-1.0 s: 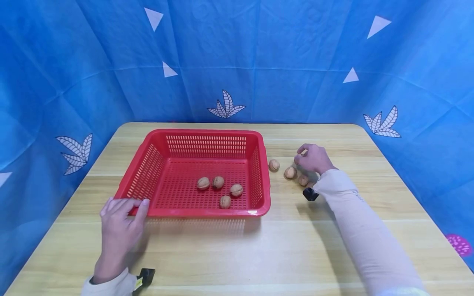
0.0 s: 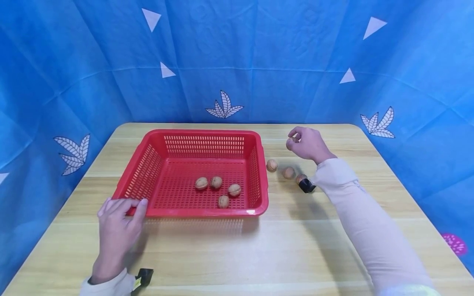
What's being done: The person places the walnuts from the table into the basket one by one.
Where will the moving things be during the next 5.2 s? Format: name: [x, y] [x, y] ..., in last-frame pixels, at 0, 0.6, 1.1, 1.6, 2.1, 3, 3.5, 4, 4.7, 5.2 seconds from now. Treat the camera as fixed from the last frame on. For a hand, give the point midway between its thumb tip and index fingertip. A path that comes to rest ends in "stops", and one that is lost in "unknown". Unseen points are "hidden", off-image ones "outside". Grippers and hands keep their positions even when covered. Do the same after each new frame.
brown walnut: [291, 142] [278, 136] [260, 136] [246, 139] [238, 139] [163, 168] stops
brown walnut: [288, 173] [288, 173] [288, 173] [288, 173] [288, 173] [288, 173] [288, 173] [288, 173] [285, 173] [285, 163]
right hand: [287, 139] [272, 134] [253, 135] [240, 138] [232, 138] [251, 138] [270, 146] [279, 159] [280, 173] [280, 161]

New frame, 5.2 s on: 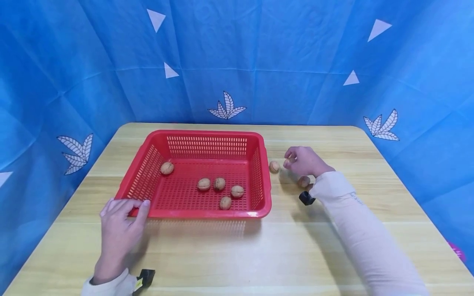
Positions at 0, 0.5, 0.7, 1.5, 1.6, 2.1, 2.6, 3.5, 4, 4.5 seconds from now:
brown walnut: [288, 164] [282, 154] [279, 152] [265, 147] [262, 147] [247, 147] [236, 149] [180, 168] stops
right hand: [283, 162] [277, 153] [274, 150] [258, 146] [255, 146] [240, 147] [229, 150] [244, 146] [277, 145] [300, 156]

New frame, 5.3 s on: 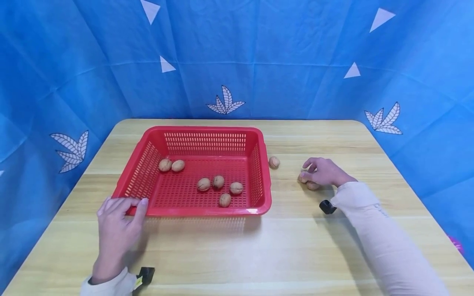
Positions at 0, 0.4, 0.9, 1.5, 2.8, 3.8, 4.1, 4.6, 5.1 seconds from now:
brown walnut: [303, 177] [303, 177] [302, 170] [298, 156] [278, 138] [250, 142] [242, 145] [234, 148] [200, 162]
left hand: [139, 205] [140, 205] [139, 205] [140, 205] [146, 208] [152, 211] stops
right hand: [300, 172] [297, 176] [298, 168] [292, 156] [271, 138] [241, 141] [233, 144] [225, 147] [234, 144]

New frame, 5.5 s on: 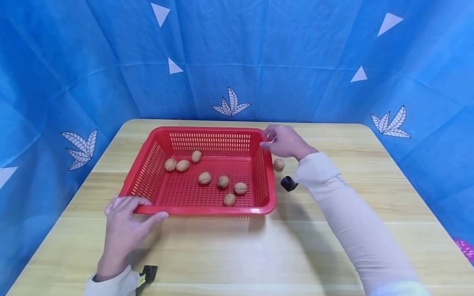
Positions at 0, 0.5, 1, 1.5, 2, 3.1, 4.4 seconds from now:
brown walnut: [278, 164] [278, 164] [278, 164] [278, 164] [281, 159] [279, 143] [254, 139]
right hand: [259, 142] [272, 152] [272, 160] [275, 163] [277, 157] [273, 142] [248, 139]

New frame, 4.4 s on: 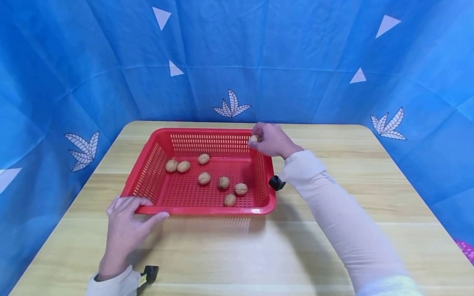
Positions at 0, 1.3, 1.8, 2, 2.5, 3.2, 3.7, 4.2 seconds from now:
brown walnut: [254, 140] [212, 160] stops
brown walnut: [316, 189] [316, 189] [316, 189] [316, 189] [316, 189] [316, 184] [313, 167] [304, 150]
right hand: [248, 140] [247, 141] [285, 146] [299, 155] [311, 179] [310, 183] [307, 167] [298, 150]

